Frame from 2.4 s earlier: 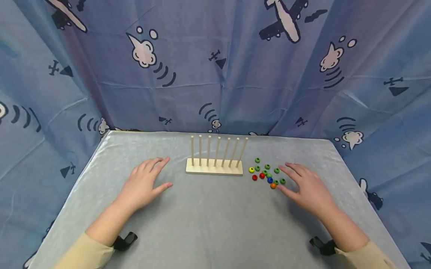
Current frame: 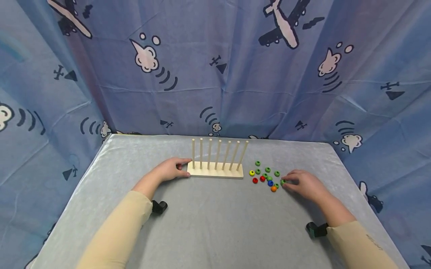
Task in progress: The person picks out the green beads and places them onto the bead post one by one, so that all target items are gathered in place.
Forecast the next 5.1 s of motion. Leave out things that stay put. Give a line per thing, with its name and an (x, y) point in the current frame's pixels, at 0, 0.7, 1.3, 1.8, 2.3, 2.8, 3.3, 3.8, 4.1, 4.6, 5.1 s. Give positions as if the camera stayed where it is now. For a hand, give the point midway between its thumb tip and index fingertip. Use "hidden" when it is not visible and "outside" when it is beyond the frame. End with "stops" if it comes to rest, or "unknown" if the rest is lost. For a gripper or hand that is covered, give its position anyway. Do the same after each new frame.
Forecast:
green bead: (283, 182) (281, 173) (270, 157) (257, 140) (248, 139) (247, 142) (245, 146) (242, 156) (239, 162) (238, 167) (237, 169)
right hand: (290, 183) (288, 174) (276, 158) (262, 141) (254, 139) (252, 142) (251, 147) (248, 157) (246, 164) (244, 170) (250, 166)

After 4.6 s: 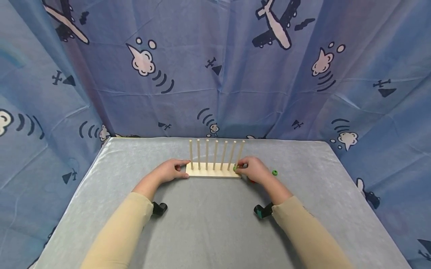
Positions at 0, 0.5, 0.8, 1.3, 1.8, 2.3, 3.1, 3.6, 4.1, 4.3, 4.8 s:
green bead: (274, 184) (274, 184) (274, 184) (274, 184) (274, 184) (274, 183) (275, 171) (268, 161) (256, 147) (252, 142) (246, 140)
right hand: (242, 169) (248, 165) (259, 164) (280, 176) (281, 184) (280, 184) (282, 173) (274, 163) (262, 149) (257, 143) (252, 141)

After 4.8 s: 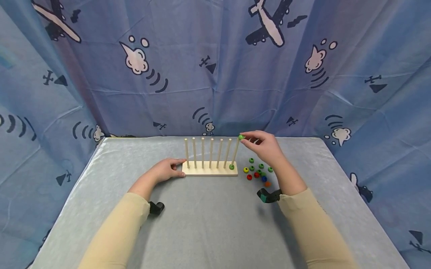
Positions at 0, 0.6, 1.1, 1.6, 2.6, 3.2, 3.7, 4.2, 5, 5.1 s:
green bead: (241, 137) (239, 139) (237, 146) (234, 157) (232, 165) stops
right hand: (247, 138) (244, 140) (243, 147) (241, 159) (240, 162) (261, 162) (277, 165) stops

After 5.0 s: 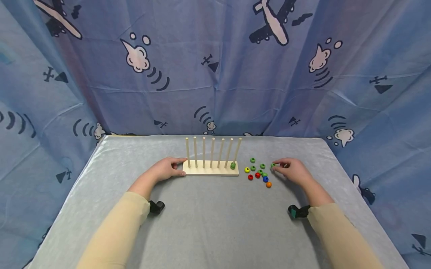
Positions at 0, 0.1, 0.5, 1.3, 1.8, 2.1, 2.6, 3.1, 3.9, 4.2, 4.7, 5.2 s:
green bead: (273, 165) (273, 164) (269, 159) (251, 143) (244, 138) (242, 137) (239, 140) (237, 149) (234, 163) stops
right hand: (280, 166) (279, 165) (275, 160) (257, 145) (251, 138) (248, 139) (246, 140) (244, 149) (240, 163) (240, 162) (249, 161) (270, 168)

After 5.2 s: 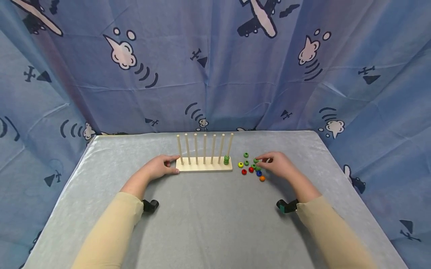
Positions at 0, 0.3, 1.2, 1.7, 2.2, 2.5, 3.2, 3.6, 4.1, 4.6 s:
green bead: (258, 169) (258, 169) (258, 168) (259, 167) (260, 165) (260, 161) (251, 148) (242, 136) (235, 132) (232, 136)
right hand: (263, 162) (266, 167) (266, 168) (266, 168) (267, 166) (266, 163) (256, 149) (249, 138) (241, 132) (238, 137)

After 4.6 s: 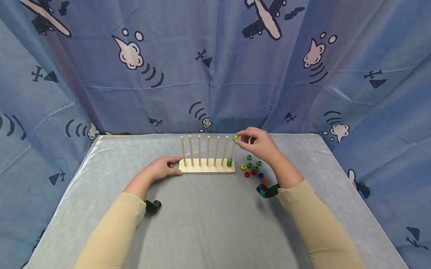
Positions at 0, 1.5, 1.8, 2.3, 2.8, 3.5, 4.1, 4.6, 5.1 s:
green bead: (236, 138) (231, 157) stops
green bead: (259, 164) (259, 164) (259, 164) (259, 164) (259, 163) (260, 160) (257, 151) (248, 137) (239, 135)
right hand: (242, 140) (239, 157) (245, 155) (263, 156) (266, 161) (266, 160) (262, 151) (253, 138) (244, 136)

